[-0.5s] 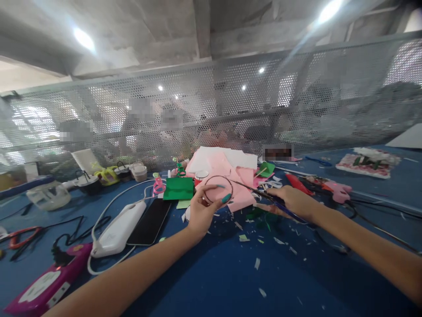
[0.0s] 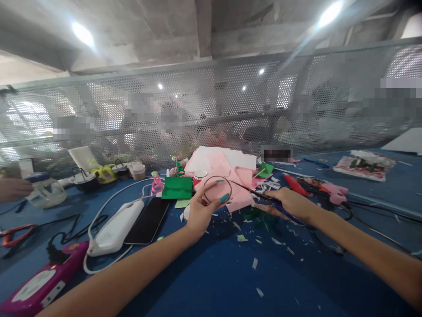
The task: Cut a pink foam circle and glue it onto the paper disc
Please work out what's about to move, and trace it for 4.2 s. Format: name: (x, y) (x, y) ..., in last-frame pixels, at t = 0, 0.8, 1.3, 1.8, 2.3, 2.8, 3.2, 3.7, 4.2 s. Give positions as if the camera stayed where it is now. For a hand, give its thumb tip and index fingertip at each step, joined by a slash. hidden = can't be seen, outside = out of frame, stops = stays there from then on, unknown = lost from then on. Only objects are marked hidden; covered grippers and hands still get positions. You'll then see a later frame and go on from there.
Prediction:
pink foam piece with thin ring template: (221, 191) (223, 194) (225, 195) (225, 195) (225, 196) (227, 197) stops
left hand: (223, 200)/(217, 185) (226, 201)/(219, 190) (228, 203)/(221, 191) (229, 204)/(223, 192) (230, 205)/(223, 192) (231, 206)/(225, 194) (231, 206)/(225, 193) (230, 207)/(225, 194) (233, 210)/(227, 197)

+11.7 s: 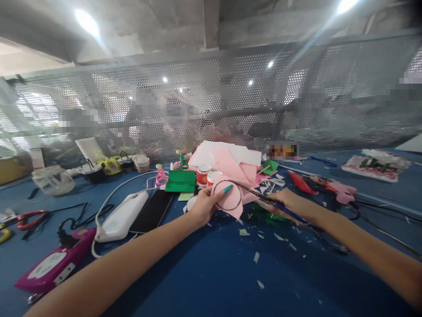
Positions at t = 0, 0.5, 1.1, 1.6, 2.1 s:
left hand: (229, 191)/(228, 188) (232, 195)/(229, 192) (231, 196)/(229, 191) (230, 196)/(229, 193) (231, 198)/(229, 196)
right hand: (261, 207)/(272, 213) (264, 209)/(278, 214) (265, 209)/(277, 213) (265, 210)/(281, 214) (265, 211)/(280, 214)

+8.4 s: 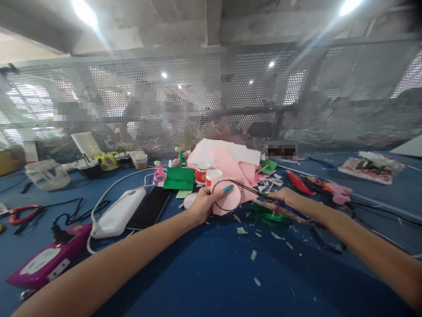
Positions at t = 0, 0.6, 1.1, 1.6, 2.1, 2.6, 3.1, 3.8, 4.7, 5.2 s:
left hand: (229, 190)/(230, 190) (231, 193)/(230, 194) (230, 194)/(230, 193) (229, 194)/(229, 192) (228, 194)/(228, 193) (228, 194)/(228, 195) (229, 195)/(228, 195) (230, 197)/(230, 196) (230, 200)/(228, 202) (229, 202)/(228, 202)
right hand: (263, 206)/(269, 212) (264, 209)/(272, 213) (262, 208)/(274, 212) (264, 209)/(271, 213) (265, 211)/(275, 213) (266, 212)/(272, 214) (264, 211)/(274, 215) (263, 214)/(277, 214) (265, 214)/(281, 216) (267, 216)/(283, 216)

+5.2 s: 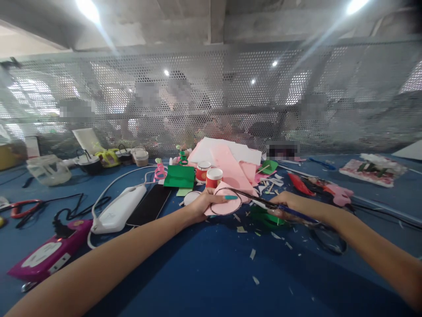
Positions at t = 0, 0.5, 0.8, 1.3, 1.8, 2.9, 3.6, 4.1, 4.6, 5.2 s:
pink foam piece with thin ring template: (225, 203) (225, 203) (224, 203) (224, 204) (226, 205) (229, 202) (229, 205) (228, 206) (228, 209) (226, 211)
left hand: (229, 201)/(228, 201) (229, 202)/(227, 202) (228, 202)/(228, 201) (229, 204)/(230, 203) (230, 206)/(230, 204) (231, 197)/(231, 198) (232, 202)/(229, 203) (230, 204)/(230, 203) (232, 206)/(231, 204) (230, 210)/(232, 206)

